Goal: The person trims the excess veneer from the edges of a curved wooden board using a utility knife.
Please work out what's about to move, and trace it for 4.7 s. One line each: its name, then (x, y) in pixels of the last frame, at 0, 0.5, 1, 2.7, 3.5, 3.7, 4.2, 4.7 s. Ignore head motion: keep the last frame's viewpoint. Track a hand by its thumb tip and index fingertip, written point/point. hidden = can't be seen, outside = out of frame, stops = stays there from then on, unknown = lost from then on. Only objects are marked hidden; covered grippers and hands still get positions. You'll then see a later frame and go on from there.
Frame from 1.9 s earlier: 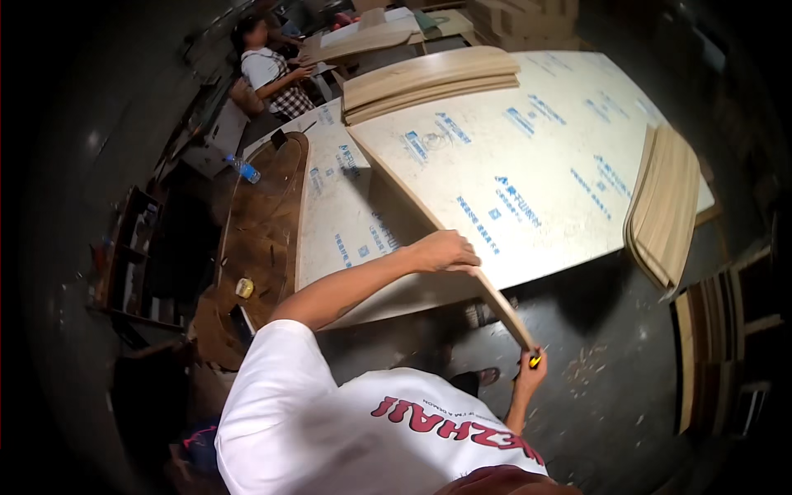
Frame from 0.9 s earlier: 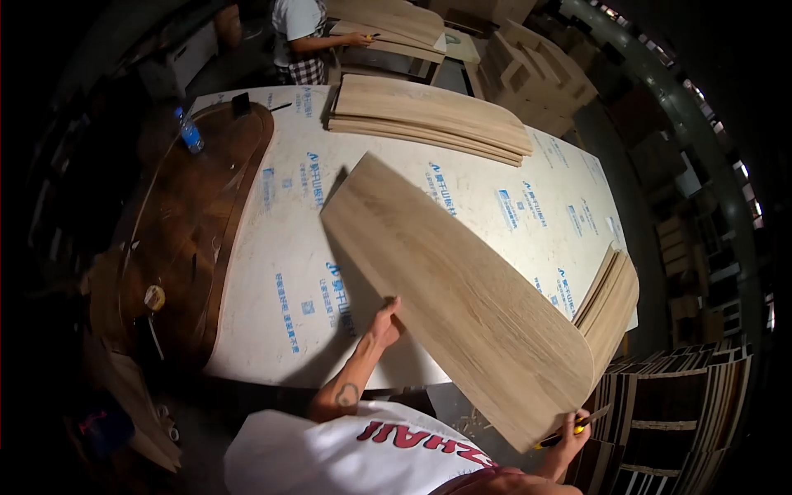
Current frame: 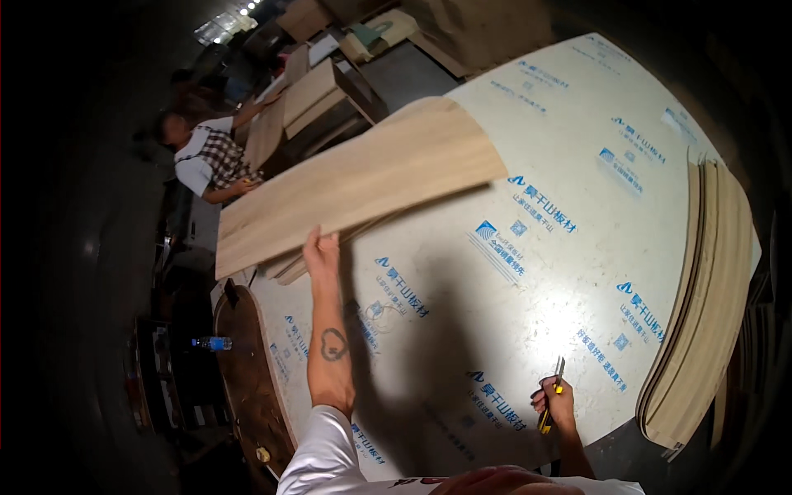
curved light wooden board: (359, 183) (347, 172) stops
curved light wooden board: (718, 303) (718, 303) (718, 303) (737, 321) (621, 443) (548, 483) (466, 488) (444, 444)
yellow and black utility knife: (552, 396) (554, 398) (549, 376) hidden outside outside outside outside
left hand: (314, 226)/(315, 222) (311, 228)/(326, 248) (454, 443)/(466, 444) (714, 255)/(708, 259) (679, 404)/(677, 424) (598, 455)/(601, 481) (487, 467)/(499, 487) (458, 473)/(474, 479)
right hand: (546, 381)/(543, 385) (546, 381)/(543, 387) (541, 360)/(537, 366) (723, 436)/(722, 442) outside outside outside outside

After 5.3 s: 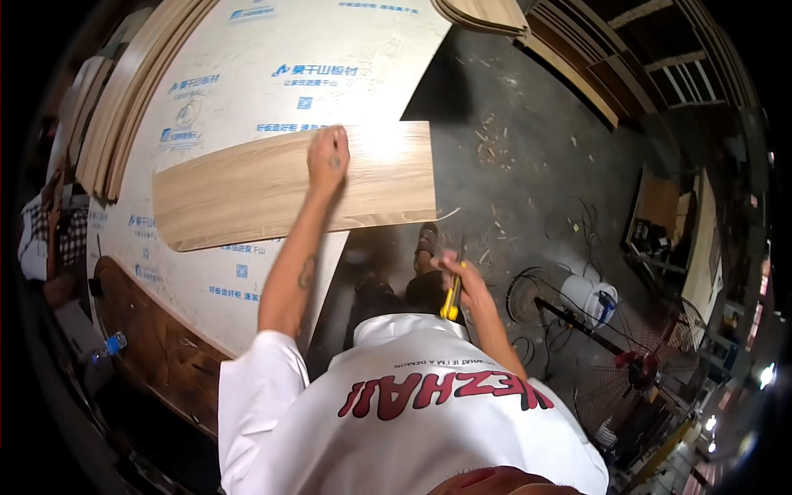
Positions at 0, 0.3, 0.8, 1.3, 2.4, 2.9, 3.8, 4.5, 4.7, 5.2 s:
curved light wooden board: (297, 186) (312, 182) (314, 181) (317, 179) (291, 201) (270, 233) (342, 160) (318, 206) (324, 216) (334, 238)
yellow and black utility knife: (455, 287) (455, 307) (454, 243) (452, 247) (462, 240) (500, 265) (427, 294) (396, 325) (380, 332) (392, 333)
left hand: (344, 133)/(343, 130) (366, 111)/(344, 97) (362, 112)/(341, 97) (363, 113)/(341, 95) (254, 255)/(259, 244) (233, 203)/(197, 209) (346, 173)/(326, 154) (344, 216)/(319, 189) stops
right hand: (446, 260)/(443, 254) (447, 309)/(450, 300) (450, 241)/(453, 238) (446, 253)/(452, 255) (442, 247)/(451, 225) (497, 260)/(475, 264) (411, 291)/(412, 297) (392, 332)/(403, 312) (379, 342)/(387, 325) (388, 339)/(395, 329)

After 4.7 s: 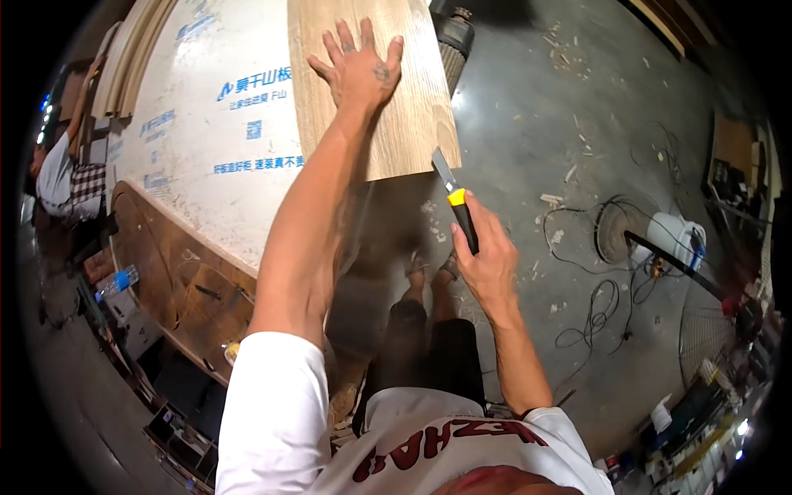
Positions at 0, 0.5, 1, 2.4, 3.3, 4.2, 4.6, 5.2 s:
curved light wooden board: (369, 49) (385, 82) (391, 100) (368, 44) (365, 3) outside outside outside
yellow and black utility knife: (460, 208) (480, 208) (480, 201) outside outside outside outside outside
left hand: (397, 45)/(360, 20) (399, 37)/(366, 16) (379, 26)/(342, 11) (383, 36)/(344, 19) (397, 71)/(355, 49) outside outside outside
right hand: (459, 227)/(472, 193) (474, 223)/(485, 199) (476, 217)/(486, 194) outside outside outside outside outside

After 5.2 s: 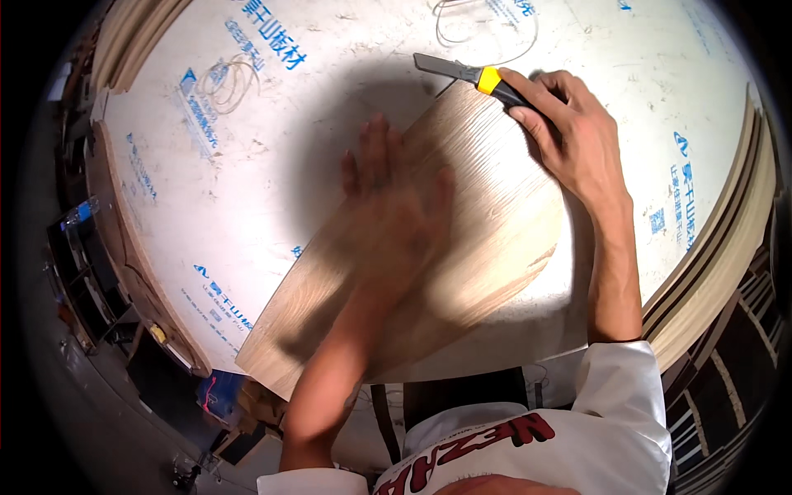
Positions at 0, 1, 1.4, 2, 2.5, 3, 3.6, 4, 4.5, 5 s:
curved light wooden board: (415, 254) (382, 341) (403, 317) (387, 326) (342, 344) (325, 340) (364, 336) (375, 345) (342, 348) (341, 369)
yellow and black utility knife: (495, 84) (610, 306) (515, 396) hidden hidden (341, 407) (437, 399) (432, 401) (427, 403) (360, 405)
left hand: (446, 174)/(391, 130) (261, 363)/(261, 350) (260, 354)/(252, 344) (302, 328)/(297, 306) (314, 338)/(307, 311) (321, 344)/(317, 309) (312, 332)/(304, 306) (312, 336)/(307, 311) (319, 339)/(312, 308) (338, 381)/(346, 371)
right hand: (515, 109)/(509, 75) (583, 304)/(590, 296) (531, 403)/(530, 385) (560, 351)/(575, 342) (507, 376)/(514, 371) (330, 396)/(329, 394) (430, 396)/(444, 391) (564, 366)/(577, 357) (429, 396)/(433, 391) (272, 393)/(268, 388)

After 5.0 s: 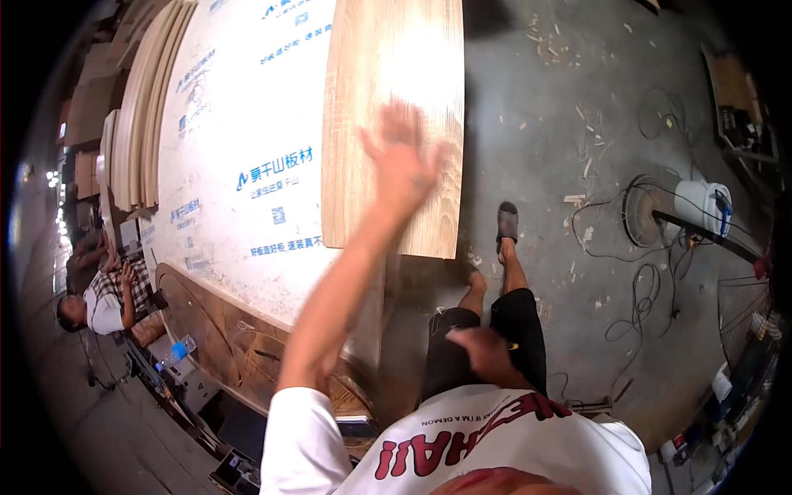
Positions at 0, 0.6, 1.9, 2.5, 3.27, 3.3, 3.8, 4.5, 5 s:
curved light wooden board: (396, 105) (354, 97) (414, 57) (426, 39) (425, 59) (426, 61) (422, 68) (419, 67) (423, 57)
yellow and black utility knife: (520, 157) (532, 294) outside outside outside outside (532, 5) (525, 88) outside
left hand: (443, 146)/(410, 108) (372, 249)/(377, 210) (371, 13)/(338, 14) (370, 8)/(338, 7) (361, 7)/(332, 5) (362, 7)/(333, 5) (362, 6)/(332, 5) (371, 3)/(340, 2) (367, 8)/(336, 8)
right hand: (474, 338)/(458, 331) (537, 257)/(547, 234) outside outside outside outside (517, 5)/outside (503, 93)/(489, 79) outside

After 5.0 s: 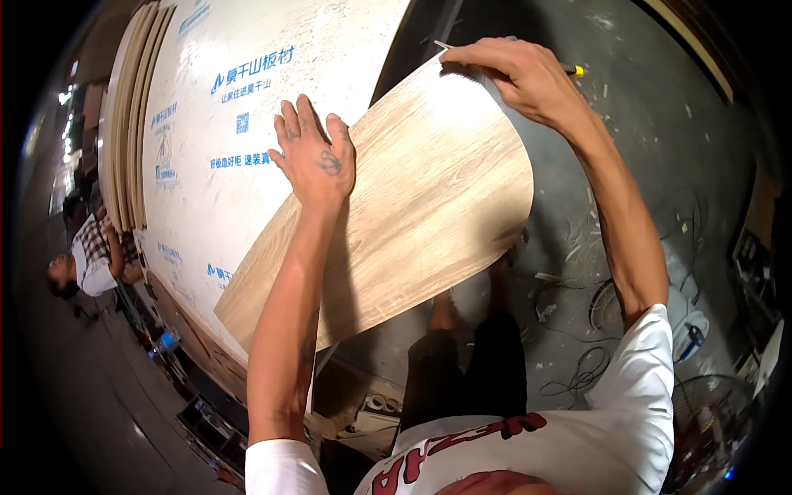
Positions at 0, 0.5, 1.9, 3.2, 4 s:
curved light wooden board: (390, 210) (396, 215) (382, 225) (312, 279) (311, 286)
yellow and black utility knife: (520, 68) (540, 82) (506, 309) (526, 252) (530, 256)
left hand: (334, 120)/(299, 102) (323, 122)/(290, 104) (354, 107)/(314, 92) (340, 327)/(359, 312) (276, 242)/(255, 249)
right hand: (472, 75)/(450, 56) (493, 103)/(473, 94) (471, 285)/(459, 264) (499, 230)/(502, 216) (539, 289)/(544, 259)

